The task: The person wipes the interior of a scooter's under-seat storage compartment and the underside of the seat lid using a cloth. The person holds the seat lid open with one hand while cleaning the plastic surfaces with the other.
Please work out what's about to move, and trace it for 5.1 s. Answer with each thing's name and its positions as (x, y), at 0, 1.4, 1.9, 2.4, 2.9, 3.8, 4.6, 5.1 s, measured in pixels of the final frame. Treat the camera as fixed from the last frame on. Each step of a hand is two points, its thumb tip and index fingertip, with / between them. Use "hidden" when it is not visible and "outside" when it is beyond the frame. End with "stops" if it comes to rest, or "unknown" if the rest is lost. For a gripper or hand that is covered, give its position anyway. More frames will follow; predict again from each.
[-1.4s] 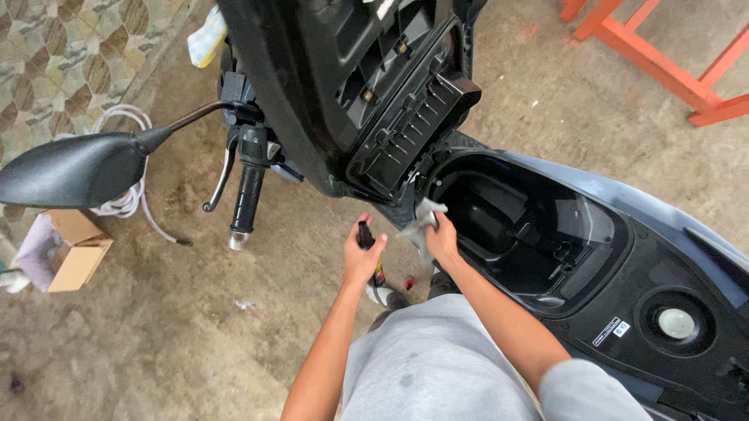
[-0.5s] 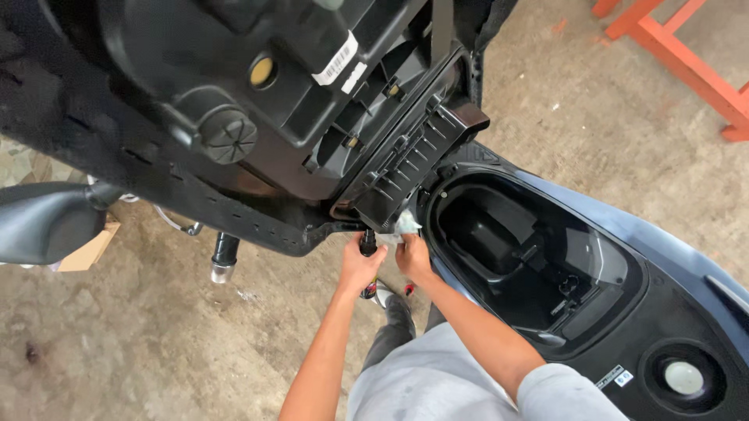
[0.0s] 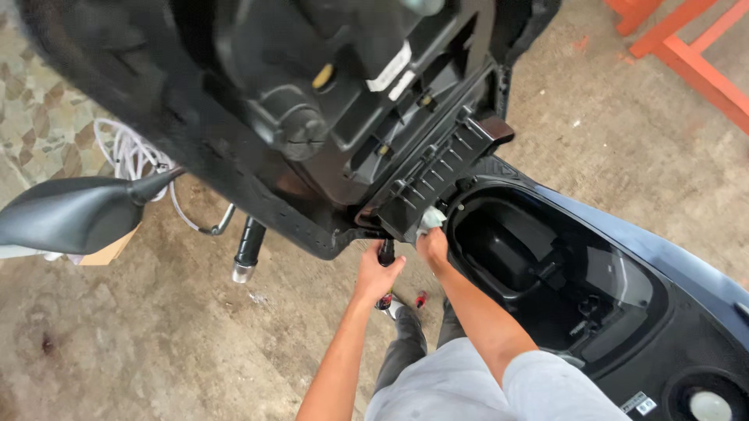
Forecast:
grey cleaning cloth: (429, 220) (447, 281) (426, 295) (420, 303) (404, 310) (412, 319) stops
small black spray bottle: (385, 268) (443, 306) (436, 322) (433, 345) (430, 356) (462, 260) (486, 235) (502, 230)
left hand: (402, 259)/(396, 246) (462, 315)/(430, 266) (453, 329)/(407, 287) (424, 319)/(416, 304) (399, 321)/(404, 322) (394, 317)/(404, 316) stops
right hand: (423, 230)/(425, 221) (445, 324)/(449, 298) (432, 335)/(435, 309) (445, 329)/(446, 309) (451, 338)/(442, 318) (454, 265)/(465, 237) (474, 236)/(502, 214) (488, 230)/(515, 204)

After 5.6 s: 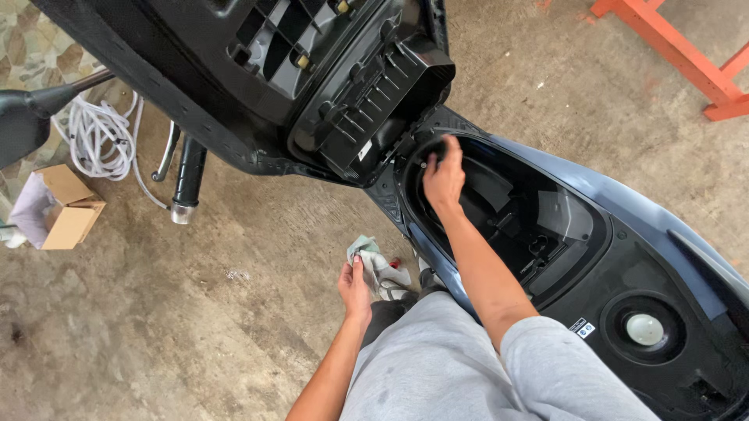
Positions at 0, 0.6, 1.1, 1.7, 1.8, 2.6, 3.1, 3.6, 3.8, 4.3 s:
grey cleaning cloth: (374, 263) (374, 260) (374, 255) (385, 240) (386, 232) (404, 215) (414, 196) (416, 169) (405, 150) (378, 171)
small black spray bottle: (438, 157) (432, 159) (458, 142) (459, 167) (452, 187) (462, 201) (469, 183) (453, 177) (446, 174) (428, 168)
left hand: (356, 259)/(363, 257) (358, 257)/(366, 256) (359, 251)/(367, 253) (372, 240)/(373, 236) (375, 233)/(376, 228) (396, 219)/(393, 212) (407, 199)/(404, 196) (390, 193)/(390, 188) (329, 200)/(314, 197) (315, 168)/(307, 158)
right hand: (432, 155)/(447, 135) (427, 162)/(436, 136) (449, 138)/(468, 117) (448, 167)/(473, 144) (445, 193)/(462, 166) (452, 191)/(461, 181) (462, 179)/(476, 163) (426, 165)/(427, 164) (411, 152)/(416, 150) (379, 172)/(375, 175)

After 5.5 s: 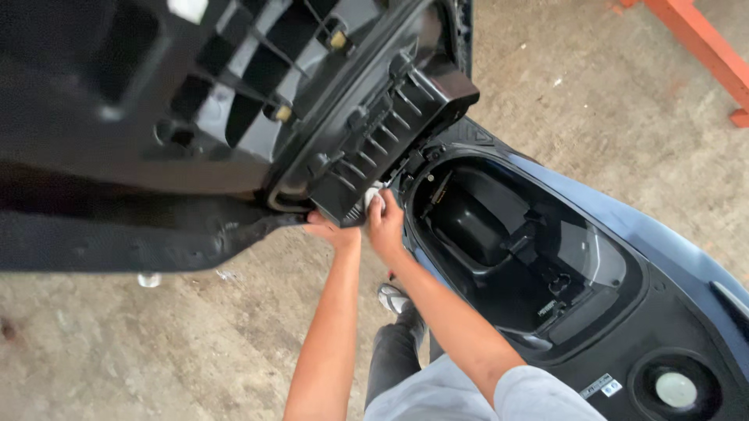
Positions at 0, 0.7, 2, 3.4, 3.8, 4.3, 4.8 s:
grey cleaning cloth: (373, 195) hidden (373, 196) (383, 220) (382, 216) (388, 209) (387, 212)
left hand: (320, 204)/(316, 206) (318, 205)/(318, 198) (333, 201)/(325, 214) (338, 197)/(328, 210) (317, 208)/(318, 204) (322, 213)/(322, 209) (333, 201)/(334, 207)
right hand: (375, 199)/(372, 204) (386, 171)/(386, 163) (359, 196)/(358, 178) (379, 232)/(382, 223) (383, 218)/(386, 213) (398, 205)/(400, 209) (392, 212)/(397, 211)

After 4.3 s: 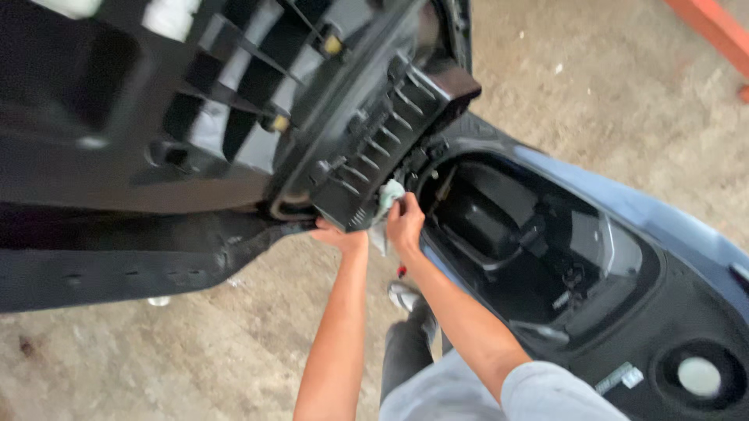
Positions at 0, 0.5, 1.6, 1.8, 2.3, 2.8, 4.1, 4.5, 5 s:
grey cleaning cloth: (387, 203) (387, 207) (417, 139) (430, 128) (433, 132) (381, 189) (443, 145) (488, 104) (479, 102)
left hand: (320, 212)/(320, 208) (331, 199)/(333, 205) (340, 198)/(325, 211) stops
right hand: (397, 199)/(400, 202) (392, 206)/(397, 205) (420, 149)/(421, 135) (433, 140)/(435, 124) (405, 148)/(396, 137) (377, 176)/(366, 142) (465, 139)/(462, 132) (488, 110)/(488, 97) (472, 118)/(474, 102)

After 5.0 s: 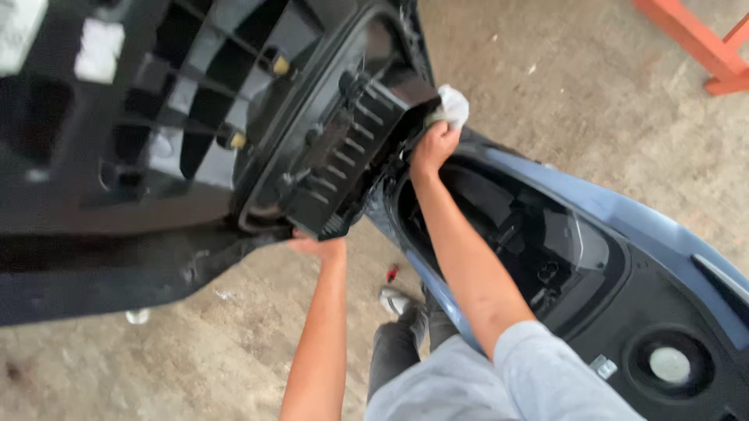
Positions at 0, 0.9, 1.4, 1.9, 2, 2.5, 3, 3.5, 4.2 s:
grey cleaning cloth: (449, 109) (442, 86) (429, 128) (414, 145) (415, 143) hidden hidden hidden hidden
left hand: (321, 211)/(301, 226) (317, 212)/(304, 227) (318, 213)/(301, 228) (315, 211)/(302, 221) (313, 213)/(302, 221) (311, 217)/(305, 218) (322, 209)/(306, 215) (341, 214)/(330, 207) (338, 217)/(326, 210)
right hand: (443, 124)/(445, 109) (458, 106)/(442, 88) (430, 129)/(434, 116) (413, 144)/(418, 143) (407, 146)/(411, 146) (374, 146)/(370, 132) (351, 171)/(342, 156) (361, 166)/(354, 153) (363, 182)/(356, 165)

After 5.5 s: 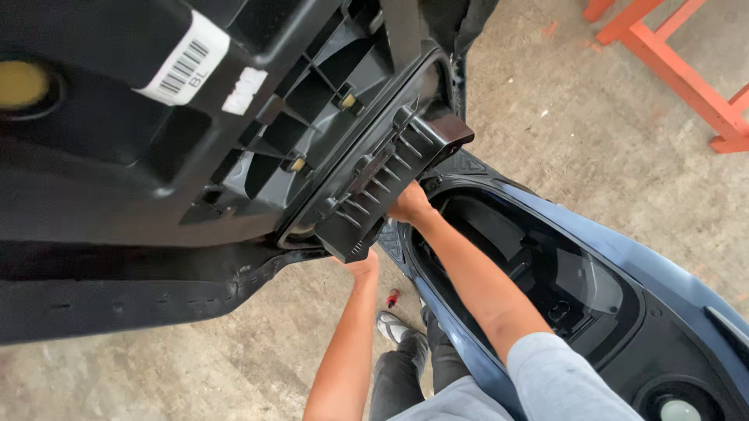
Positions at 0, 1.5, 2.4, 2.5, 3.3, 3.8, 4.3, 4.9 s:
grey cleaning cloth: hidden (407, 215) (415, 199) (403, 207) (392, 220) (385, 229) (369, 246) hidden
right hand: (379, 198)/(375, 182) (408, 218)/(413, 213) (408, 212)/(419, 197) (397, 226)/(406, 214) (397, 180)/(399, 160) (383, 210)/(377, 196) (388, 205)/(372, 198) (407, 162)/(408, 154)

